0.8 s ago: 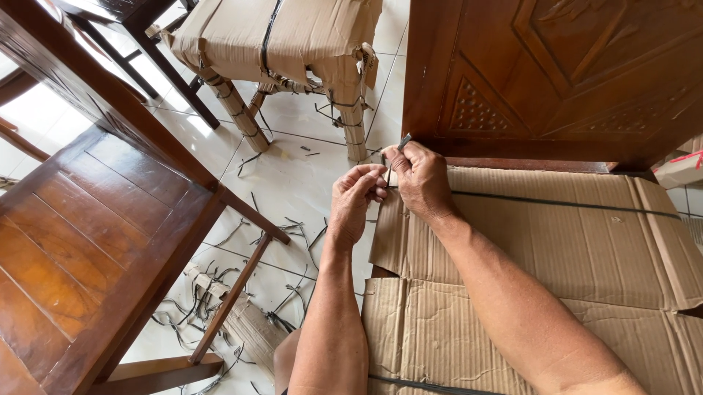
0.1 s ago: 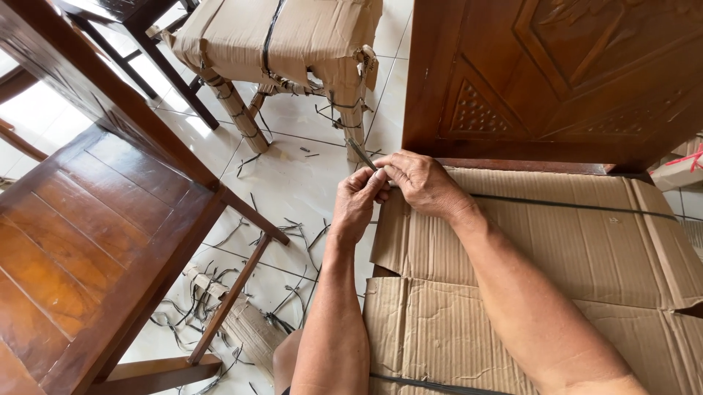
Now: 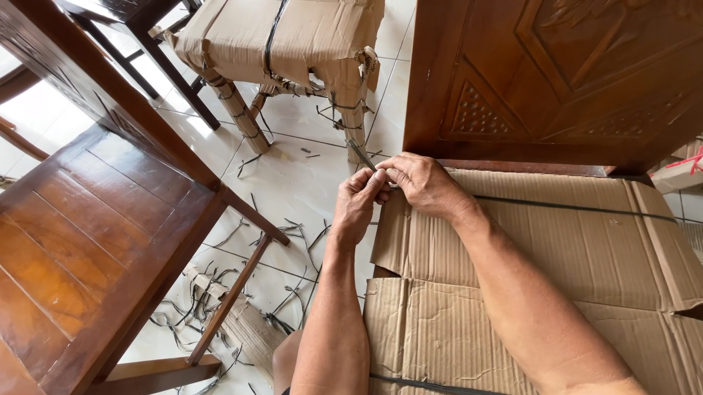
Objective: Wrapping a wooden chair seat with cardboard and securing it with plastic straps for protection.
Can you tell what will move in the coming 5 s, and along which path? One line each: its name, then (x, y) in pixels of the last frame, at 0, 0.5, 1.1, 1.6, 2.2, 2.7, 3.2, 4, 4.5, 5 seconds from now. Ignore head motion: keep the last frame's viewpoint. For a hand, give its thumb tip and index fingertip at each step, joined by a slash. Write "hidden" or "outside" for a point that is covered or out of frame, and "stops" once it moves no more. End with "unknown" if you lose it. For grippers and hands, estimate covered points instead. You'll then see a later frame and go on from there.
left hand: (382, 171)/(388, 180) (375, 167)/(382, 175) (381, 172)/(384, 177) (375, 172)/(367, 164) (379, 186)/(359, 162) (379, 183)/(373, 174) (382, 190)/(387, 183) (385, 184)/(384, 188) (372, 189)/(374, 190) (364, 185)/(368, 185)
right hand: (390, 170)/(377, 171) (393, 174)/(401, 183) (386, 183)/(381, 165) (386, 180)/(387, 169) (389, 180)/(390, 184) (392, 178)/(394, 185) (391, 178)/(391, 186) (393, 175)/(392, 183) (401, 174)/(402, 186) (397, 185)/(400, 190)

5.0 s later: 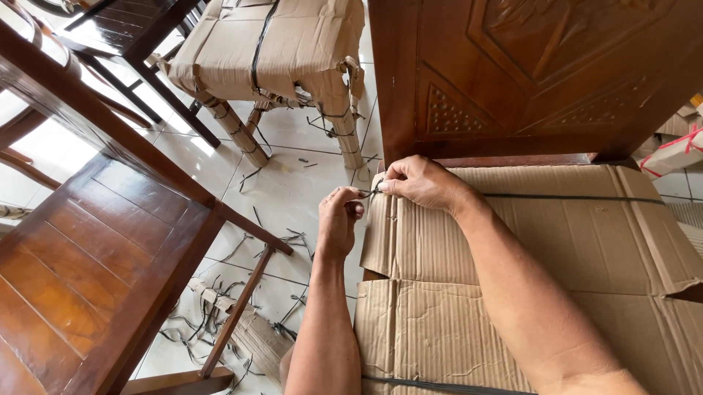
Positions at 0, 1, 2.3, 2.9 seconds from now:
black plastic strap: (514, 196) (517, 196) (512, 187) (541, 204)
left hand: (355, 191)/(359, 191) (373, 196)/(369, 203) (362, 173)/(360, 172) (385, 347)/(362, 325)
right hand: (385, 189)/(389, 194) (376, 169)/(379, 179) (374, 174)/(376, 185) outside/(590, 339)

